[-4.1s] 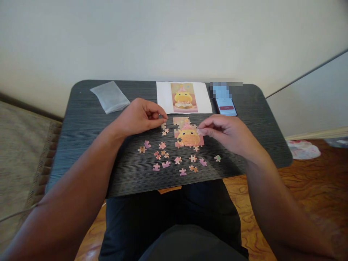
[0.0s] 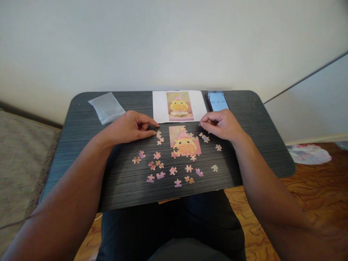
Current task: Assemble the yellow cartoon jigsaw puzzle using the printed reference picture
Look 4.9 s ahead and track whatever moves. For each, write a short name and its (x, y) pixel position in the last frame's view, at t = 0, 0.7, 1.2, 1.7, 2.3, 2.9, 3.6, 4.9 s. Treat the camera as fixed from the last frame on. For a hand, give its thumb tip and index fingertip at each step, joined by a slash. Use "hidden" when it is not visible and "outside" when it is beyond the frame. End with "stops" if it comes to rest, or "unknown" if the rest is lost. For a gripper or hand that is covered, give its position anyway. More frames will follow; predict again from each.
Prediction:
beige jigsaw piece: (159, 134) (159, 135) (159, 136) (159, 134) (162, 130) stops
left hand: (156, 134)/(157, 130) (156, 135)/(158, 134) (157, 135)/(156, 135) (158, 133)/(155, 133) (160, 129)/(157, 129) stops
right hand: (202, 126)/(202, 128) (206, 121)/(206, 124) (207, 121)/(206, 123) (207, 121)/(205, 123) (206, 122)/(204, 124) (204, 124)/(202, 126) (204, 123)/(202, 126) (208, 143)/(199, 134)

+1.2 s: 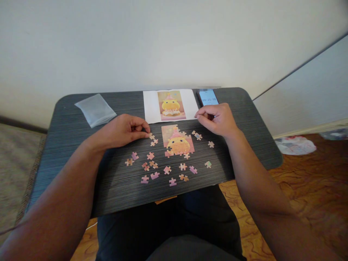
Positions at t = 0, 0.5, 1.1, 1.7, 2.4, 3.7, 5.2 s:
beige jigsaw piece: (151, 136) (152, 135) (154, 130) (157, 128) (156, 127) (156, 128) (170, 131)
left hand: (150, 135)/(149, 135) (151, 134)/(148, 134) (152, 130)/(149, 130) (154, 129)/(152, 129) (154, 127)/(152, 128) (153, 129)/(150, 128) (167, 133)/(166, 131)
right hand: (199, 119)/(198, 121) (199, 120)/(197, 122) (198, 120)/(196, 123) (196, 122)/(195, 124) (196, 121)/(194, 124) (201, 140)/(192, 133) (179, 131)/(180, 127)

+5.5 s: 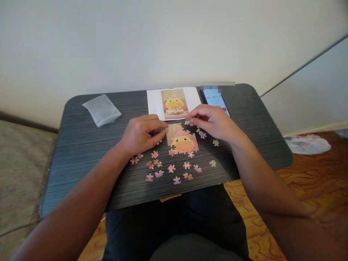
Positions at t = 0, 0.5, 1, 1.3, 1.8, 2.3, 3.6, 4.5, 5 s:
beige jigsaw piece: (187, 122) (187, 124) (185, 126) (184, 128) (184, 128) (183, 128) (183, 128) (186, 124) (222, 138)
left hand: (166, 131)/(168, 129) (172, 137)/(174, 136) (173, 139)/(175, 138) (173, 139)/(176, 138) (173, 139)/(175, 139) (176, 143)/(182, 134) (177, 146)/(181, 134) stops
right hand: (190, 121)/(187, 120) (188, 122)/(186, 122) (184, 124)/(185, 124) (184, 125)/(185, 125) (185, 125)/(184, 126) (184, 125)/(183, 125) (183, 125)/(182, 125) (186, 120)/(185, 119) (222, 133)/(222, 131)

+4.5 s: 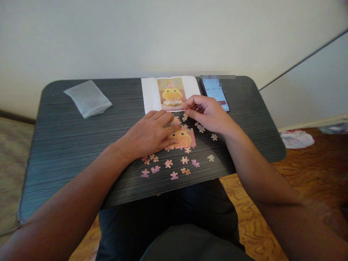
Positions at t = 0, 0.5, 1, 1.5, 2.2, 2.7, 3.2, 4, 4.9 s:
beige jigsaw piece: (185, 117) (222, 132) hidden hidden (222, 135) stops
beige jigsaw piece: (214, 136) (214, 136) (213, 138) (212, 141) (182, 122) stops
left hand: (175, 139)/(179, 128) (175, 139)/(179, 129) (174, 139)/(178, 130) (175, 137)/(179, 130) (170, 133)/(181, 130) stops
right hand: (184, 112)/(183, 111) (221, 127)/(221, 125) (214, 140)/(215, 139) (212, 143)/(213, 140) (181, 122)/(184, 121) (181, 122)/(183, 121) (183, 121)/(184, 122) (187, 118)/(186, 118) (206, 128)/(201, 124)

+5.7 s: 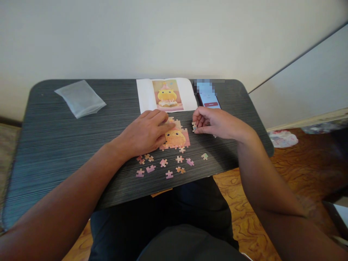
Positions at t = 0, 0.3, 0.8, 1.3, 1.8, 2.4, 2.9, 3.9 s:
pair of joined beige jigsaw pieces: (195, 127) (192, 119) (190, 118) (191, 118) (191, 117) (190, 116) (190, 115) (168, 113)
left hand: (166, 133)/(175, 128) (166, 133)/(175, 128) (167, 133)/(176, 128) (167, 134)/(176, 129) (167, 133)/(175, 130) (166, 133)/(174, 130) (165, 132)/(175, 129) (169, 117)/(167, 123)
right hand: (195, 132)/(196, 126) (191, 122)/(196, 115) (190, 120)/(195, 114) (189, 121)/(194, 115) (189, 120)/(194, 114) (189, 117)/(194, 112) (189, 117)/(192, 112) (170, 118)/(171, 106)

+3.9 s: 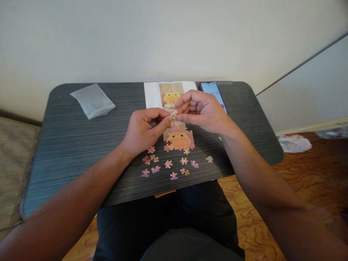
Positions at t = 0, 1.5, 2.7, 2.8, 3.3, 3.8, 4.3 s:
pair of joined beige jigsaw pieces: (174, 115) (174, 120) (174, 115) (174, 115) (177, 117) (177, 118) (184, 120)
left hand: (175, 118)/(173, 124) (174, 122)/(173, 132) (179, 121)/(177, 128) (180, 121)/(177, 128) (181, 123)/(179, 129) (181, 121)/(179, 130) (176, 126)/(179, 128)
right hand: (176, 120)/(178, 108) (178, 126)/(177, 109) (178, 119)/(179, 116) (178, 119)/(180, 116) (179, 119)/(182, 115) (178, 119)/(181, 114) (184, 121)/(185, 118)

